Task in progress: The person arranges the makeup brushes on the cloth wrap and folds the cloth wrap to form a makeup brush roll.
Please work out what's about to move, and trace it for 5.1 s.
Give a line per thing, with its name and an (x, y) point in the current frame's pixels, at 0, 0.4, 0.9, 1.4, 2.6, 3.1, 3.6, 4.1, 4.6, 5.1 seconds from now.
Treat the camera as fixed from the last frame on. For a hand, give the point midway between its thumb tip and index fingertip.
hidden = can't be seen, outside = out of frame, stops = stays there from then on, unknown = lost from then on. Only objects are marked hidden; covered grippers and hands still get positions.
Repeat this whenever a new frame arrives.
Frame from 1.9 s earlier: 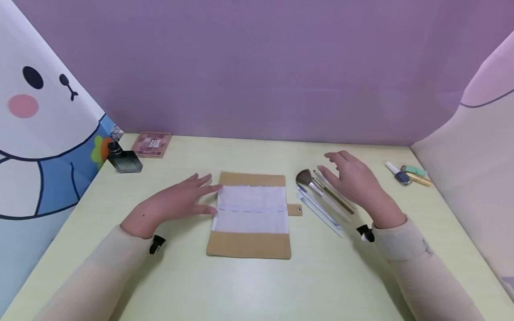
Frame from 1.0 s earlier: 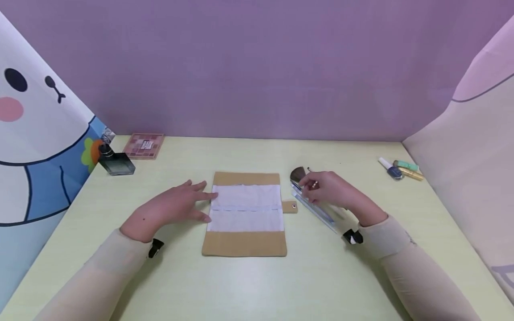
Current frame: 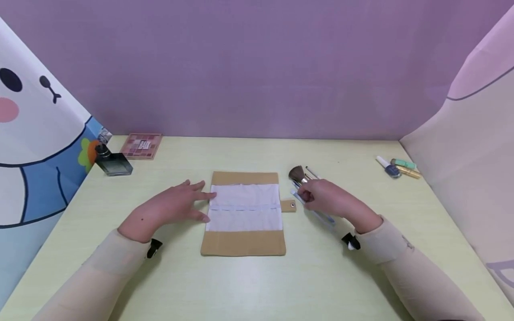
pale blue slim makeup brush: (313, 212) (312, 211) (310, 207) (301, 198) (225, 174) (221, 181) (218, 193) (216, 201) (215, 210) (216, 216)
right hand: (304, 204) (300, 202) (298, 200) (289, 190) (225, 162) (221, 170) (216, 177) (216, 185) (215, 194) (217, 202)

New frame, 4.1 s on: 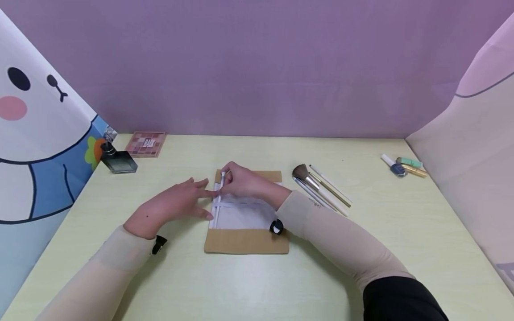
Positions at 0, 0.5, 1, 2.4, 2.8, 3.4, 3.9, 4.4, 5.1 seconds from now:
pale blue slim makeup brush: (219, 199) (218, 208) (219, 214) stops
light blue slim makeup brush: (315, 196) (315, 196) (315, 196) (315, 196) (315, 196) (317, 203) (317, 203) (315, 202) (282, 173)
right hand: (219, 183) (218, 192) (220, 200) (297, 173) (306, 183) (302, 191) (300, 194) (300, 191) (275, 159)

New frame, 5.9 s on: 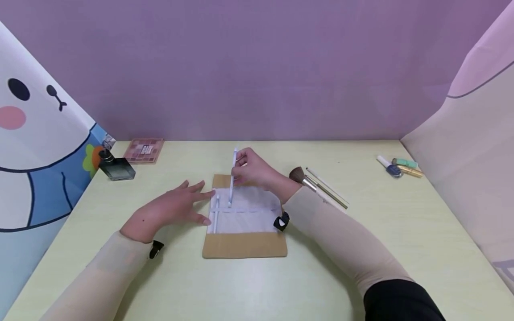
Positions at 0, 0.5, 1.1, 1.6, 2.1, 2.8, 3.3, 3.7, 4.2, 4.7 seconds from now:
light blue slim makeup brush: (233, 177) (231, 188) (230, 199) (230, 208) (231, 215) stops
right hand: (233, 166) (228, 171) (228, 181) (228, 190) (231, 193) (270, 169) (297, 181) (301, 185) (302, 187) (301, 189)

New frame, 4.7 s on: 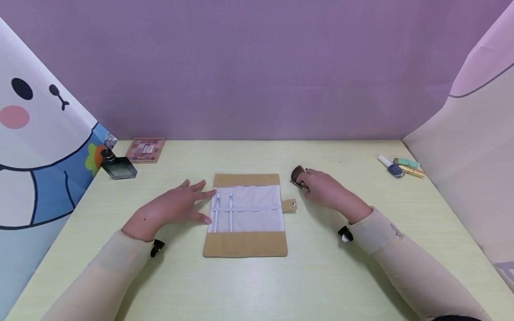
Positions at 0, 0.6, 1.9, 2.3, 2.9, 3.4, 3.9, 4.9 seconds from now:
beige small brush with dark tip: (310, 196) (306, 194) (271, 176) (253, 169) (245, 180) (246, 184) (244, 187) (242, 215)
right hand: (301, 189) (297, 190) (268, 173) (254, 166) (245, 173) (243, 170) (243, 173) (239, 198)

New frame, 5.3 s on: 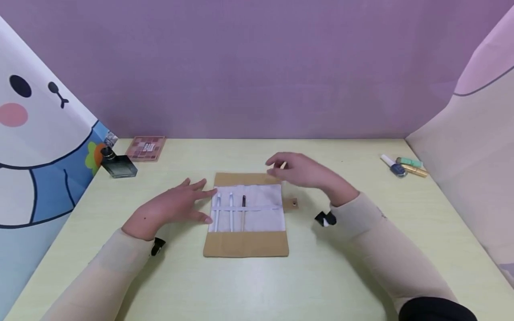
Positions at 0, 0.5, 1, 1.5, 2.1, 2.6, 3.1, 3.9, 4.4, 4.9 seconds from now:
large fan brush with white handle: (323, 185) (323, 185) (323, 185) (322, 185) (321, 186) (320, 184) (300, 176) (265, 167) (260, 170) (259, 179)
right hand: (265, 170) (299, 162) (312, 174) (310, 181) (310, 182) (310, 177) (292, 168) (265, 157) (260, 160) (260, 164)

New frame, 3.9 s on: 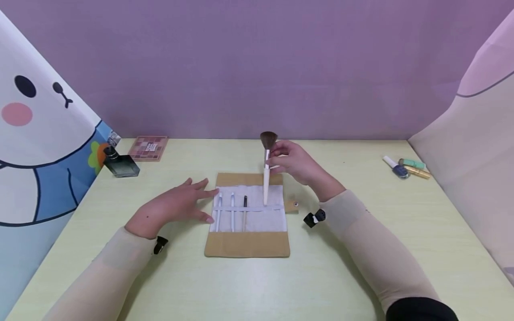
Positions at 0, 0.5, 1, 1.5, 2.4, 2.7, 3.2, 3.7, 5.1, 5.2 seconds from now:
large fan brush with white handle: (267, 168) (262, 171) (261, 180) (259, 190) (257, 201) (258, 203) (259, 209) stops
right hand: (266, 157) (262, 161) (262, 164) (256, 175) (253, 183) (255, 187) (255, 194) (260, 180) (322, 182) (322, 183)

